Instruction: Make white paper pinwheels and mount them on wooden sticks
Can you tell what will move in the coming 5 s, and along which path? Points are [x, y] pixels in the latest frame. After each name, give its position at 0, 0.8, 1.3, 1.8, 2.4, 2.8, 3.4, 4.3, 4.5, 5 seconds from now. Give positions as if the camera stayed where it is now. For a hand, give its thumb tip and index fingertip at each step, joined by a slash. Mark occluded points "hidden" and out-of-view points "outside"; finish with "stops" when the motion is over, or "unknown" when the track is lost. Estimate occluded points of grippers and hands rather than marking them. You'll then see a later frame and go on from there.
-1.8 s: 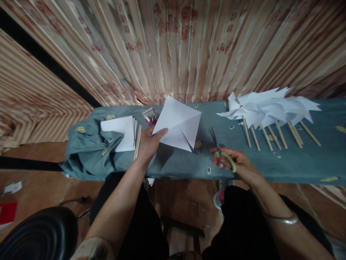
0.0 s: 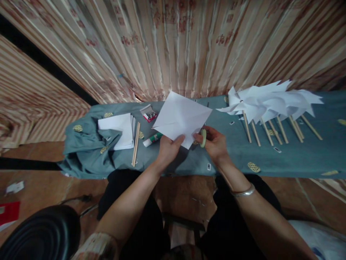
white paper square: [182, 118] [168, 109] [170, 110] [170, 111] [171, 110] [170, 111] [169, 111] [170, 111] [174, 114] [176, 114]
green-handled scissors: [204, 129] [186, 153] [186, 151] [186, 150] [186, 151] [186, 151] [185, 151] [186, 152] stops
left hand: [185, 135]/[183, 131] [176, 124]/[170, 121] [177, 126]/[172, 124] [177, 126]/[171, 121] [178, 126]/[172, 126] [176, 125]/[172, 127] [175, 124]/[173, 129] [175, 126]/[171, 131] [177, 129]/[173, 134] [178, 129]/[174, 133]
right hand: [192, 135]/[197, 130] [181, 161]/[178, 158] [180, 158]/[178, 155] [180, 158]/[178, 156] [180, 158]/[177, 156] [180, 158]/[178, 156] [179, 160]/[177, 157] [179, 161]/[178, 157] stops

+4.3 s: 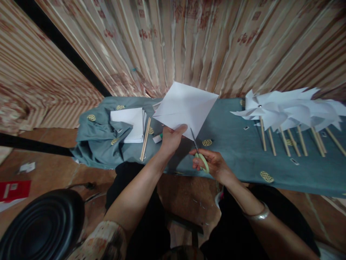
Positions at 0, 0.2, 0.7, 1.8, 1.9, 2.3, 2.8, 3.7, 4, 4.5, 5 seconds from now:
white paper square: [185, 108] [190, 112] [191, 112] [196, 118] [196, 118] [197, 119] [197, 119] [197, 121] [197, 121] [180, 112] [210, 140]
green-handled scissors: [198, 152] [199, 151] [200, 150] [202, 149] [202, 149] [203, 150] [203, 150] [204, 149] [204, 150] [219, 150] [240, 134]
left hand: [189, 125]/[184, 129] [191, 128]/[186, 132] [192, 128]/[187, 131] [197, 134]/[194, 132] [196, 134]/[193, 133] [197, 134]/[194, 136] [198, 134]/[194, 137] [199, 135]/[195, 138] [198, 135]/[195, 138] [184, 127]/[181, 126] [196, 150]/[196, 148]
right hand: [192, 160]/[189, 156] [193, 158]/[189, 155] [192, 158]/[190, 154] [196, 155]/[195, 153] [195, 156]/[194, 153] [195, 155]/[197, 157] [194, 155]/[194, 154] [194, 153]/[197, 156] [195, 153]/[195, 156] [214, 153]/[210, 154] [231, 141]/[227, 138]

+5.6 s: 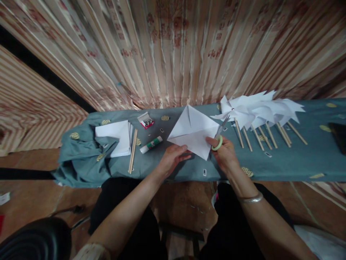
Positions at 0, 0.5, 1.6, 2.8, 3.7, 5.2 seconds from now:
white paper square: [194, 132] [168, 121] [174, 124] [173, 124] [176, 126] [176, 129]
green-handled scissors: [220, 134] [196, 148] [191, 159] stops
left hand: [187, 145]/[188, 146] [173, 133]/[165, 124] [176, 137]/[169, 127] [175, 137]/[168, 126] [178, 139]/[172, 129] [178, 144]/[174, 139]
right hand: [204, 138]/[208, 136] [194, 150]/[187, 152] [188, 168]/[184, 168] [186, 171]/[185, 168] [184, 172]/[185, 167] [182, 169]/[183, 165]

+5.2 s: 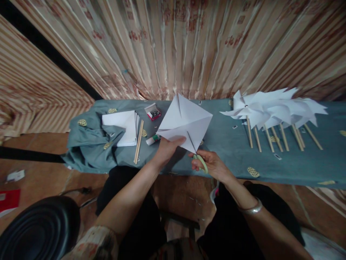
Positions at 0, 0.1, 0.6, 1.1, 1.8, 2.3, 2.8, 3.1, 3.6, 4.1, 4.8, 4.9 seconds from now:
white paper square: [185, 123] [186, 123] [189, 125] [188, 125] [190, 127] [189, 125] [177, 122] [190, 136] [195, 141] [200, 117] [173, 113] [172, 112]
green-handled scissors: [197, 154] [197, 154] [198, 154] [198, 154] [198, 154] [198, 154] [217, 157] [236, 134] [223, 135] [223, 126] [197, 150] [194, 154]
left hand: [185, 138]/[182, 133] [186, 139]/[182, 134] [188, 140]/[185, 138] [188, 140]/[184, 136] [189, 142]/[185, 136] [188, 140]/[184, 136] [180, 135]/[176, 130] [186, 148]/[185, 141] [186, 144]/[187, 142] [198, 149]/[193, 140] [176, 129]/[171, 126] [176, 128]/[169, 124]
right hand: [189, 164]/[189, 160] [189, 163]/[189, 160] [190, 162]/[189, 160] [189, 162]/[191, 161] [189, 162]/[193, 163] [189, 163]/[192, 161] [211, 163]/[207, 159] [222, 141]/[225, 134] [210, 144]/[216, 141] [209, 131]/[214, 131] [193, 154]/[189, 153] [190, 160]/[186, 160]

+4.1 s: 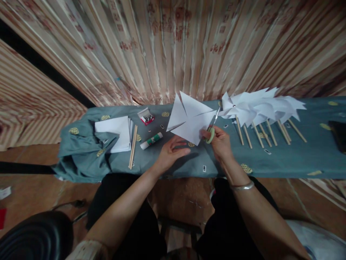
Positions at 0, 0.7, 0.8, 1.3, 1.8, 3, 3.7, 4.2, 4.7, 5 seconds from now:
white paper square: [190, 118] [164, 116] [163, 115] [172, 116] [172, 117] [170, 118] [167, 119] [172, 120] [170, 122] [170, 123]
green-handled scissors: [213, 126] [190, 151] [187, 154] [187, 151] stops
left hand: [190, 150]/[186, 141] [169, 132]/[163, 129] [169, 131]/[162, 128] [175, 133]/[169, 131] [175, 134]/[170, 132] [174, 134]/[168, 131] [174, 133]/[167, 130] [174, 135]/[170, 133] stops
right hand: [200, 131]/[205, 132] [185, 155]/[183, 155] [183, 161]/[181, 161] [182, 155]/[180, 159] [180, 156]/[179, 160] [177, 159]/[180, 159] stops

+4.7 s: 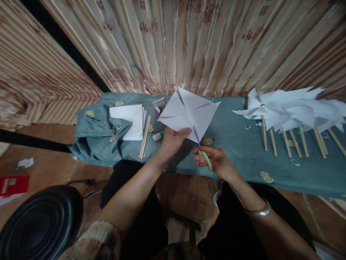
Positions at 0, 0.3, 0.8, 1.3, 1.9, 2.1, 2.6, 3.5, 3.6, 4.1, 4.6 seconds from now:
white paper square: [189, 114] [188, 115] [192, 118] [196, 121] [195, 121] [195, 121] [194, 122] [202, 135] [203, 139] [204, 142] [204, 143]
green-handled scissors: [201, 149] [201, 149] [202, 149] [204, 149] [204, 149] [203, 149] [204, 149] [245, 147] [247, 148] [250, 146] [248, 144]
left hand: [191, 130]/[186, 127] [192, 130]/[187, 127] [194, 134]/[189, 130] [196, 136]/[192, 132] [195, 137]/[191, 131] [195, 137]/[192, 132] [196, 137]/[192, 133] [205, 149]/[201, 143] [208, 153]/[203, 148] [197, 153]/[192, 140] [161, 139]/[161, 129]
right hand: [191, 158]/[194, 155] [191, 158]/[194, 155] [192, 157]/[194, 155] [193, 157]/[196, 156] [193, 157]/[196, 155] [193, 156]/[196, 156] [193, 156]/[197, 156] [245, 154]/[255, 147] [247, 154]/[255, 147] [249, 150]/[259, 147] [250, 147]/[257, 147]

